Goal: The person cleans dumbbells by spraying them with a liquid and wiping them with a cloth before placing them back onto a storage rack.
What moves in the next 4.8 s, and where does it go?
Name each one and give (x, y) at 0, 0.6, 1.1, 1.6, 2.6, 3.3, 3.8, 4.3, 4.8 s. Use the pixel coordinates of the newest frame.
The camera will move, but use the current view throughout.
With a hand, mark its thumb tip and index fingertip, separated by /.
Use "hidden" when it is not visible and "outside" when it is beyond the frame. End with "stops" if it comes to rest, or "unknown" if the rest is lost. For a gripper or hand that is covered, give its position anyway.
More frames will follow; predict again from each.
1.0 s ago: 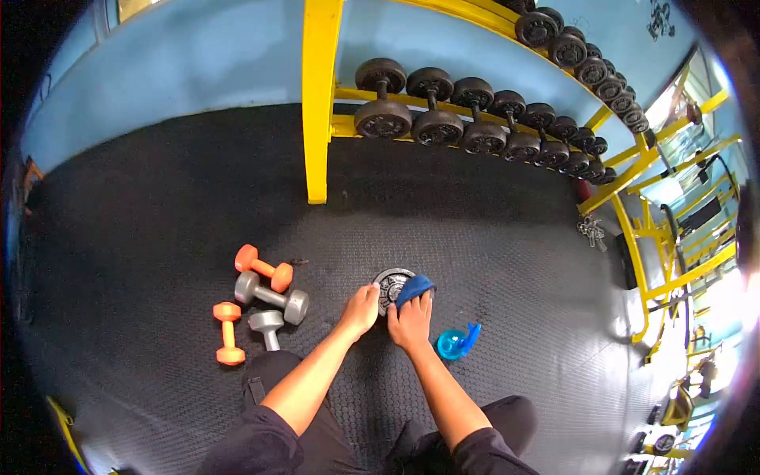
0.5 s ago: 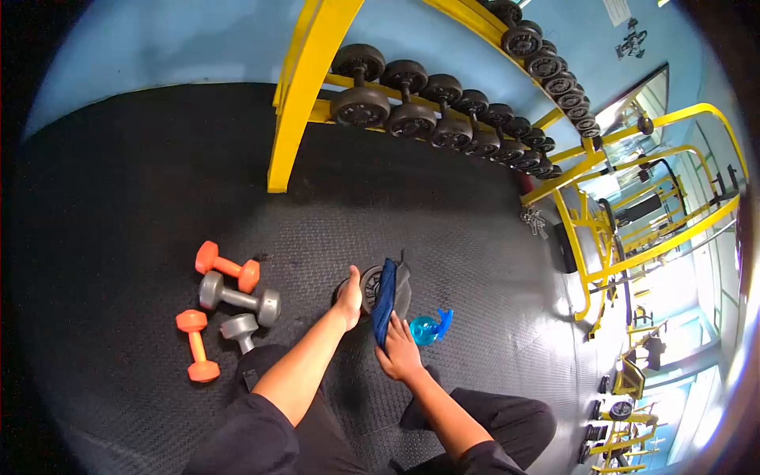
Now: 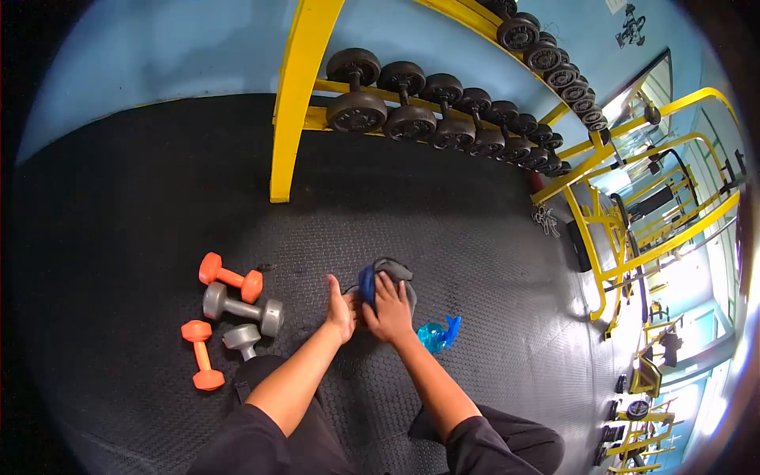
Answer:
black plate dumbbell: (373, 302) (377, 305) (359, 307) (359, 307) (329, 290) (326, 318) (316, 312) (321, 311) (338, 317)
blue and grey cloth: (385, 280) (383, 267) (385, 299) (445, 264) (509, 271) (350, 297) (348, 301) (339, 319) (382, 263)
left hand: (327, 275)/(365, 290) (334, 272)/(364, 285) (313, 275)/(308, 285) (373, 319)/(367, 285) (343, 302)/(331, 294) (307, 294)/(303, 290) (300, 278)/(304, 280) (308, 281)/(305, 283) (317, 291)/(304, 288)
right hand: (365, 310)/(371, 285) (379, 274)/(387, 274) (397, 346)/(385, 339) (457, 273)/(458, 270) (511, 272)/(507, 265) (311, 284)/(312, 299) (334, 328)/(331, 316) (331, 336)/(331, 329) (401, 301)/(386, 268)

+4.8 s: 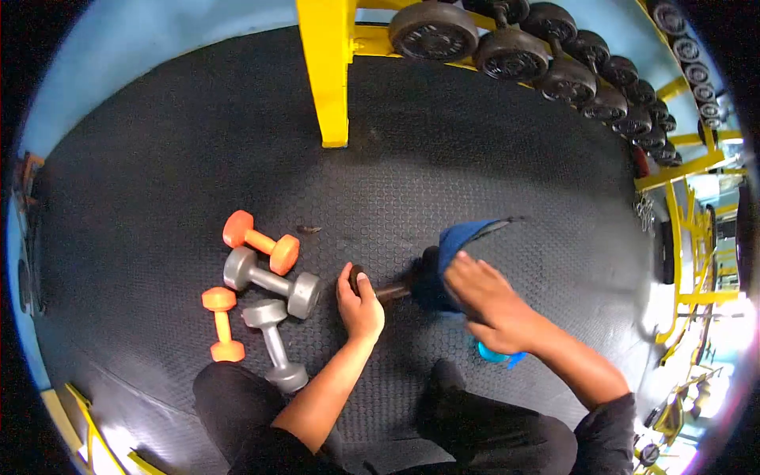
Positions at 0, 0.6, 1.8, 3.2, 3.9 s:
black plate dumbbell: (394, 292) (399, 292) hidden (549, 418) (641, 75)
blue and grey cloth: (451, 261) (425, 261) (413, 272) hidden hidden
right hand: (466, 322)/(455, 271) (431, 312)/(433, 294) (416, 285)/(412, 269) (643, 420)/(634, 398) unknown

